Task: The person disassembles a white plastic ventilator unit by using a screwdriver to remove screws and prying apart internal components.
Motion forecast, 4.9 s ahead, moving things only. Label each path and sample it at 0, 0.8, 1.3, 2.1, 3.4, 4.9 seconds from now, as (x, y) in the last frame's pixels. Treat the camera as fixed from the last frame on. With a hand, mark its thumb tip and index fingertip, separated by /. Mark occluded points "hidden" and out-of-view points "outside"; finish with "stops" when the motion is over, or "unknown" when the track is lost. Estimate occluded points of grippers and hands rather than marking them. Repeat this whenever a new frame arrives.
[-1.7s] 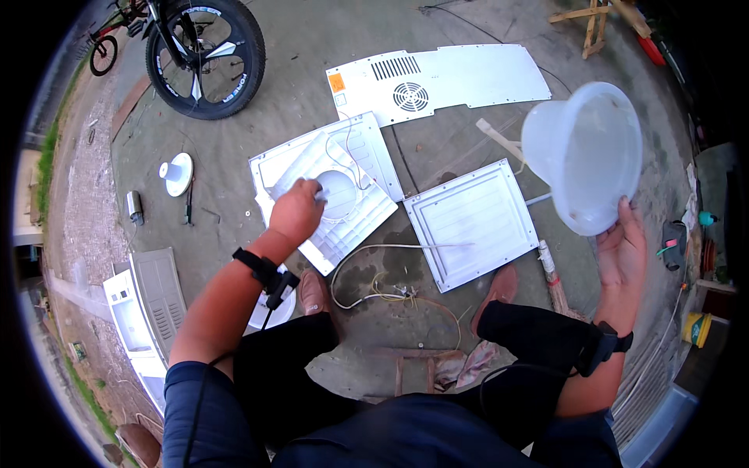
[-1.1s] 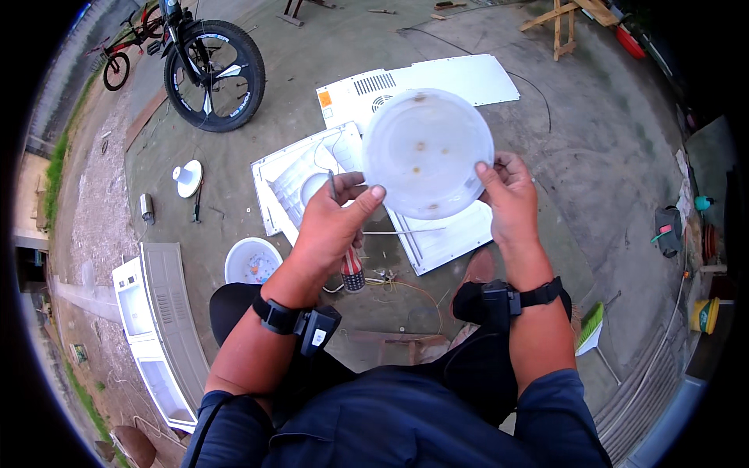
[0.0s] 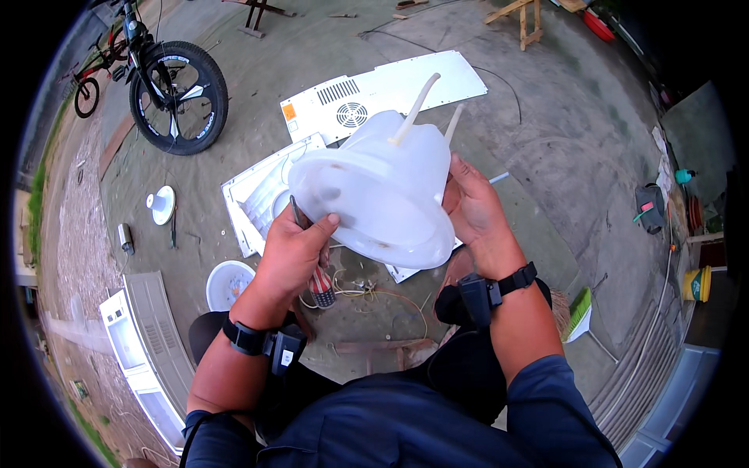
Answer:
translucent plastic water tank with hoses: (380, 190) (377, 175) (363, 163) (363, 171) (368, 166) (369, 168)
screwdriver with stars-and-stripes handle: (314, 264) (333, 277) (329, 270) (327, 273) (358, 229) (292, 260)
left hand: (335, 215)/(334, 206) (348, 218)/(352, 210) (343, 218)/(343, 208) (342, 222)/(342, 211) (367, 233)/(353, 225) (349, 249)/(361, 226)
right hand: (454, 153)/(426, 151) (441, 160)/(437, 150) (440, 162)/(435, 151) (482, 143)/(474, 134) (444, 157)/(434, 159) (405, 192)/(405, 170)

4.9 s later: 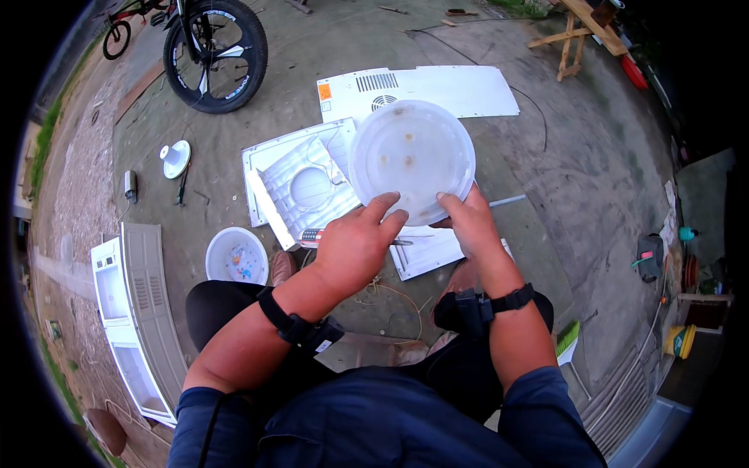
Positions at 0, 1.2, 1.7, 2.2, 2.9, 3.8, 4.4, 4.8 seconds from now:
screwdriver with stars-and-stripes handle: (318, 238) (349, 248) (349, 248) (349, 248) hidden (349, 247) stops
left hand: (379, 236)/(396, 216) (371, 193)/(367, 187) stops

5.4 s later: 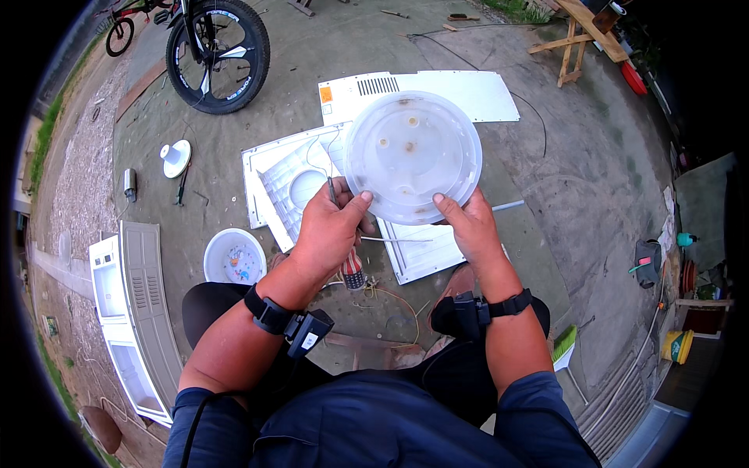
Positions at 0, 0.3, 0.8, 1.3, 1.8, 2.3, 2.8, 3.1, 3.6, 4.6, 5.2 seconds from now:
translucent plastic water tank with hoses: (413, 157) (413, 157) (412, 157) (411, 157) (410, 156) (409, 157) (412, 152) (421, 151) (393, 223) (388, 222) (404, 229)
screwdriver with stars-and-stripes handle: (348, 249) (347, 249) (347, 249) (346, 249) (345, 249) (345, 249) (344, 255) (321, 266) (303, 236) (309, 232) (310, 235)
right hand: (438, 194)/(443, 172) (438, 194)/(442, 172) (438, 193)/(441, 172) (437, 192)/(440, 174) (436, 192)/(439, 174) (435, 194)/(440, 170) (445, 190)/(458, 157) (457, 187)/(466, 153) (439, 208)/(437, 191) (438, 220)/(429, 195) (444, 219)/(433, 196)

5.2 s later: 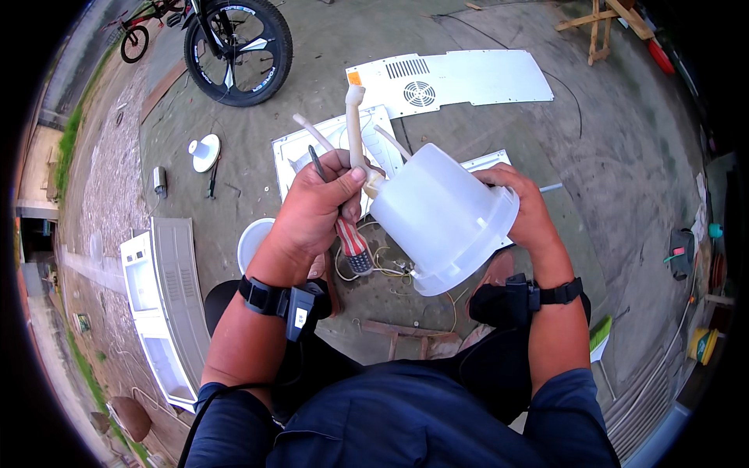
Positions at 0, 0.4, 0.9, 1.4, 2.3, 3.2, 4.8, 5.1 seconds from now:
translucent plastic water tank with hoses: (442, 215) (451, 208) (461, 190) (450, 205) (456, 216) (448, 204) (444, 240) (440, 242)
screwdriver with stars-and-stripes handle: (343, 225) (346, 227) (347, 233) (342, 223) (341, 223) (328, 231) (328, 232) (318, 229)
left hand: (361, 170)/(365, 165) (371, 179)/(375, 170) (380, 204)/(379, 189) (372, 183)/(378, 167) (371, 180)/(375, 178) (347, 158)/(349, 154) (360, 184)/(365, 167) (357, 191)/(363, 138)
right hand: (484, 204)/(471, 180) (488, 196)/(482, 168) (503, 177)/(508, 145) (495, 186)/(494, 156) (484, 189)/(474, 178) (484, 201)/(476, 184) (480, 231)/(470, 216) (480, 231)/(473, 222)

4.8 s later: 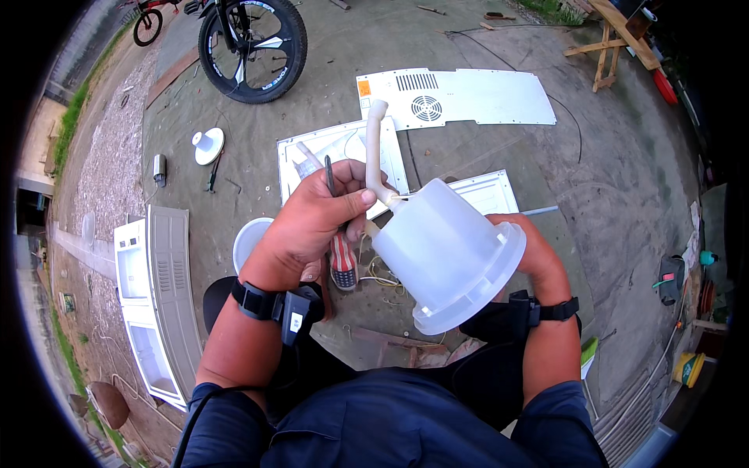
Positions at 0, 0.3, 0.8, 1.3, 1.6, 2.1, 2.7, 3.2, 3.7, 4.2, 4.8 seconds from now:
translucent plastic water tank with hoses: (447, 253) (444, 254) (436, 257) (433, 249) (436, 235) (431, 232) (429, 192) (422, 192) (426, 191) (188, 72) (205, 240)
screwdriver with stars-and-stripes handle: (338, 236) (330, 233) (335, 194) (337, 185) (328, 173) (339, 234) (349, 247) (352, 250) (356, 255) (180, 180) (201, 298)
left hand: (375, 193)/(379, 176) (373, 200)/(380, 148) (354, 211)/(362, 189) (356, 197)/(355, 178) (358, 184)/(357, 163) (373, 183)/(378, 175) (404, 213)/(389, 204) (391, 210)/(384, 209) (392, 207)/(392, 206) (164, 112)/(169, 131) (183, 251)/(187, 260)
right hand: (480, 246)/(472, 232) (481, 247)/(474, 237) (482, 252)/(470, 242) (482, 251)/(470, 244) (482, 240)/(474, 227) (480, 230)/(477, 218) (481, 198)/(474, 203) (484, 195)/(473, 204) (511, 180)/(477, 201) (513, 175)/(484, 195) (481, 179)/(465, 197)

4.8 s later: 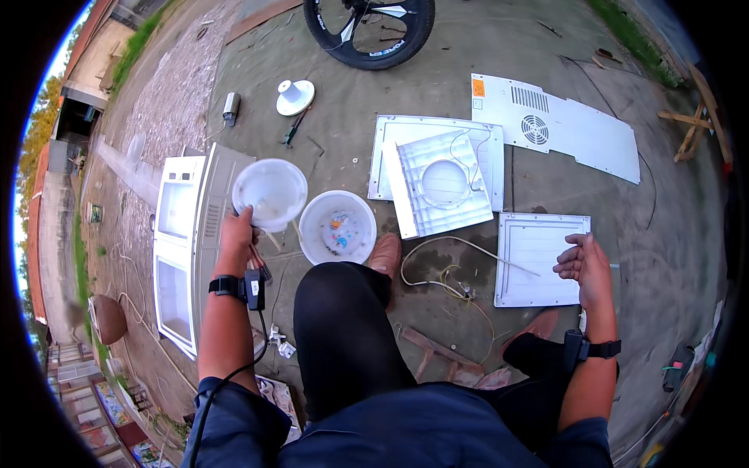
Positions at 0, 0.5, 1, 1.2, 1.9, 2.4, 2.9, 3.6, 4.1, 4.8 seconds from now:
translucent plastic water tank with hoses: (269, 194) (264, 127) stops
screwdriver with stars-and-stripes handle: (256, 260) (245, 201) (535, 299) (531, 306) (539, 298) (560, 247) (552, 245) (529, 222) (526, 220) (536, 238)
small white ring: (356, 161) (356, 161) (356, 161) (356, 161) (356, 161) (356, 161) (356, 161) (355, 164) (327, 175) hidden
left hand: (249, 204)/(251, 214) (221, 150)/(223, 148) (574, 212)/(573, 221) (560, 225)/(563, 241) (566, 244)/(553, 244) (441, 99)/(432, 93) (313, 177)/(311, 171) (359, 180)/(357, 172) (330, 196)/(327, 184) (322, 257)/(321, 254)
right hand: (591, 231)/(568, 241) (585, 230)/(562, 238) (559, 288)/(536, 267) (546, 301)/(527, 291) (540, 307)/(534, 283) (553, 273)/(552, 259) (544, 263)/(547, 259) (519, 236)/(528, 238) (519, 231)/(524, 235) (541, 248)/(532, 243)

